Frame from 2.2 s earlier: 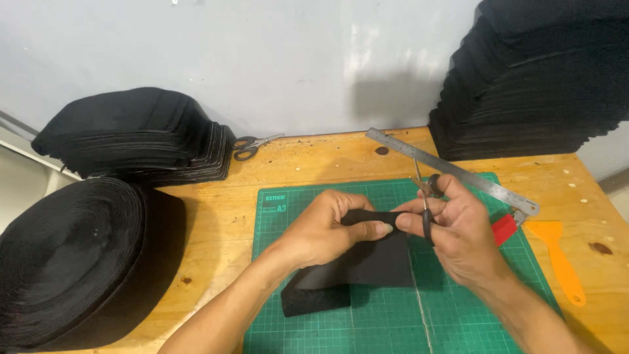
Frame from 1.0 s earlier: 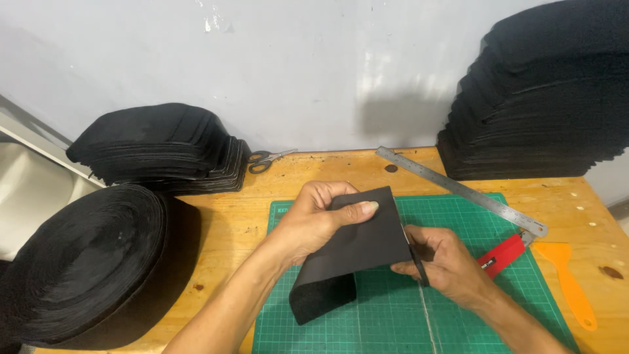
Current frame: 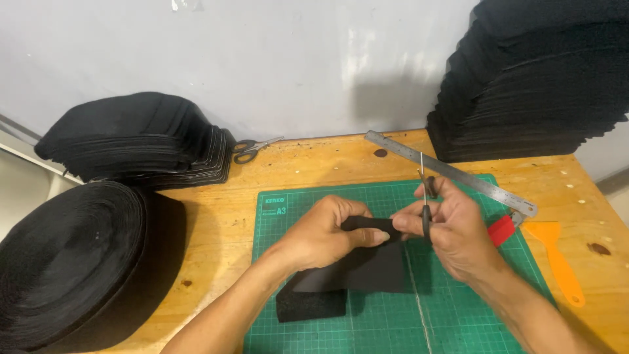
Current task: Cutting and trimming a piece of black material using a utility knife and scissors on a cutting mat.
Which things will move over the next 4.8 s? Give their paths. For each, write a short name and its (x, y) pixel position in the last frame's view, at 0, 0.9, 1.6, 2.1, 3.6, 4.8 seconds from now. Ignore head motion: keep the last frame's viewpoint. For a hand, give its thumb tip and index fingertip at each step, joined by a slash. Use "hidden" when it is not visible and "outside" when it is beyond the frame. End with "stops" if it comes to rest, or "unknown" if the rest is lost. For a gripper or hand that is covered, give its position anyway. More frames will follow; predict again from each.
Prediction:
black fabric strip: (349, 270) (339, 242) (351, 260) (352, 263) (322, 230) (329, 234)
black-handled scissors: (426, 199) (402, 230) (426, 208) (421, 201) (408, 221) (397, 240)
left hand: (383, 236)/(368, 245) (364, 196)/(351, 204) (382, 223)/(365, 228) (386, 233)/(371, 231) (348, 200)/(327, 192) (356, 203)/(334, 198)
right hand: (397, 219)/(418, 194) (378, 252)/(370, 233) (396, 229)/(411, 192) (394, 227)/(420, 201) (385, 245)/(391, 234) (373, 255)/(385, 252)

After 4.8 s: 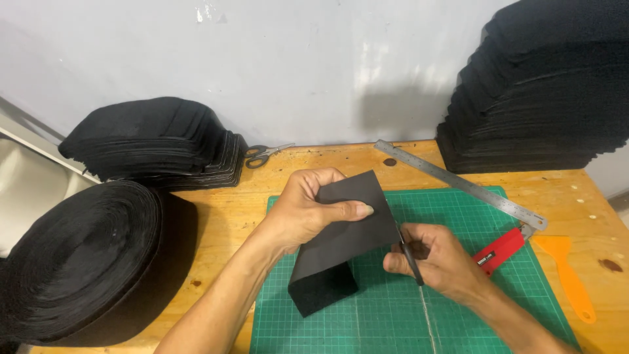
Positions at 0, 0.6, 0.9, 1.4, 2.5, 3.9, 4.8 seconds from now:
black fabric strip: (340, 239) (338, 246) (351, 266) (350, 266) (348, 262) (321, 225) (326, 240)
black-handled scissors: (406, 248) (432, 220) (418, 223) (427, 215) (432, 224) (408, 238) (412, 238)
left hand: (367, 210)/(346, 204) (374, 217)/(354, 209) (388, 247)/(374, 213) (389, 243)/(371, 234) (388, 240)/(363, 230) (349, 205)/(345, 184) (361, 218)/(343, 206)
right hand: (381, 262)/(393, 259) (418, 236)/(400, 224) (395, 244)/(411, 215) (401, 237)/(427, 213) (403, 246)/(420, 215) (387, 265)/(397, 259) (389, 252)/(388, 255)

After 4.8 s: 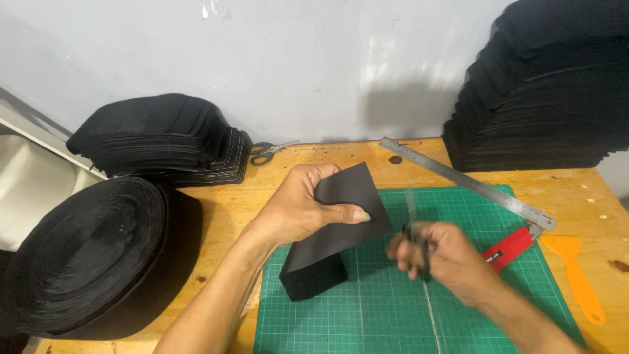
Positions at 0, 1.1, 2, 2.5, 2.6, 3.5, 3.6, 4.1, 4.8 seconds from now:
black fabric strip: (330, 238) (354, 269) (338, 251) (335, 241) (337, 244) (351, 277) (352, 273) (352, 269) (349, 267)
black-handled scissors: (417, 236) (434, 221) (460, 207) (404, 244) (407, 247) (427, 220) (428, 214) (425, 224) (425, 227)
left hand: (366, 215)/(348, 203) (396, 249)/(375, 238) (376, 231)/(355, 219) (368, 216)/(351, 204) (372, 220)/(350, 208) (396, 262)/(375, 231) (396, 257)/(375, 232) (392, 254)/(373, 228) (390, 252)/(373, 225)
right hand: (394, 250)/(392, 253) (404, 241)/(424, 210) (426, 229)/(422, 201) (383, 268)/(407, 264) (382, 268)/(404, 268) (400, 240)/(415, 208) (400, 237)/(426, 211) (399, 243)/(416, 214) (399, 248)/(412, 217)

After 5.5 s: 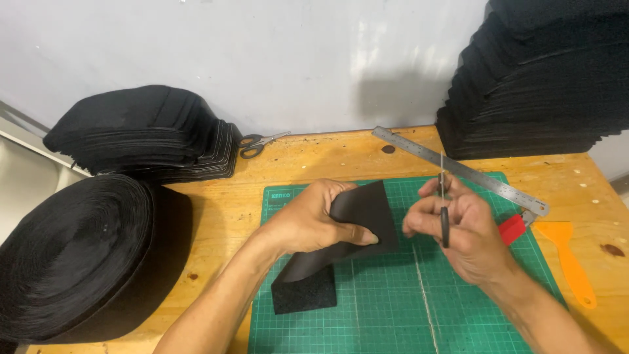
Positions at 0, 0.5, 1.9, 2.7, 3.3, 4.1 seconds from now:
black fabric strip: (332, 254) (342, 260) (325, 230) (326, 236) (340, 261) (339, 262)
black-handled scissors: (443, 201) (427, 211) (414, 226) (398, 239) (423, 210) (417, 215)
left hand: (376, 241)/(353, 227) (385, 240)/(355, 242) (362, 204)/(341, 209) (368, 211)/(351, 218) (389, 252)/(367, 218) (381, 234)/(360, 216)
right hand: (411, 221)/(426, 195) (397, 234)/(411, 205) (391, 246)/(388, 236) (372, 257)/(402, 264) (397, 231)/(413, 203) (390, 234)/(416, 210)

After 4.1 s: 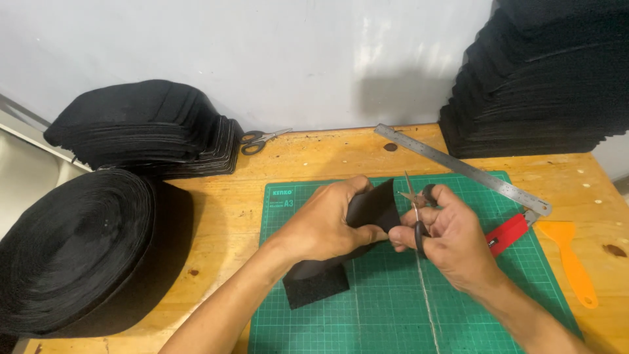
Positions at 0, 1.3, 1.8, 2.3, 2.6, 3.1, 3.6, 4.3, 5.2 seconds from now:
black fabric strip: (340, 260) (319, 221) (324, 225) (328, 231) (329, 235) (333, 241) (368, 242) (362, 253) (385, 247)
black-handled scissors: (419, 213) (396, 233) (396, 237) (399, 239) (400, 239) (401, 228) (447, 206) (445, 195) (410, 230)
left hand: (382, 233)/(362, 214) (354, 205)/(328, 198) (359, 207)/(329, 201) (365, 213)/(337, 202) (368, 219)/(336, 207) (374, 224)/(338, 214) (401, 213)/(395, 215) (386, 219)/(378, 212) (378, 181)/(364, 178)
right hand: (392, 233)/(418, 209) (376, 259)/(400, 265) (373, 260)/(397, 269) (376, 257)/(405, 261) (375, 255)/(398, 263) (377, 248)/(398, 256) (410, 222)/(427, 183) (410, 217)/(435, 190) (385, 238)/(371, 225)

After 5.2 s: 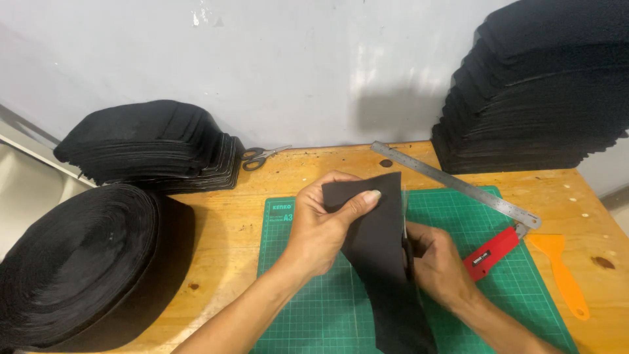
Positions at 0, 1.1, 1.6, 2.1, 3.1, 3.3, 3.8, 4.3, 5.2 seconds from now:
black fabric strip: (383, 258) (381, 255) (383, 266) (378, 288) (387, 201) (388, 195) (376, 206) (369, 202) (340, 180)
black-handled scissors: (407, 242) (434, 220) (449, 210) (415, 226) (439, 215) (435, 204) (444, 202) (432, 210) (443, 206)
left hand: (375, 194)/(362, 191) (361, 186)/(359, 173) (393, 227)/(380, 205) (396, 267)/(381, 216) (387, 225)/(349, 157) (387, 212)/(381, 196) (395, 217)/(395, 206) (392, 218)/(392, 203) (374, 199)/(363, 175)
right hand: (383, 251)/(370, 238) (401, 239)/(398, 222) (411, 222)/(424, 203) (393, 246)/(410, 219) (407, 227)/(427, 206) (406, 223)/(430, 205) (413, 215)/(432, 199) (404, 230)/(424, 200) (412, 226)/(422, 205)

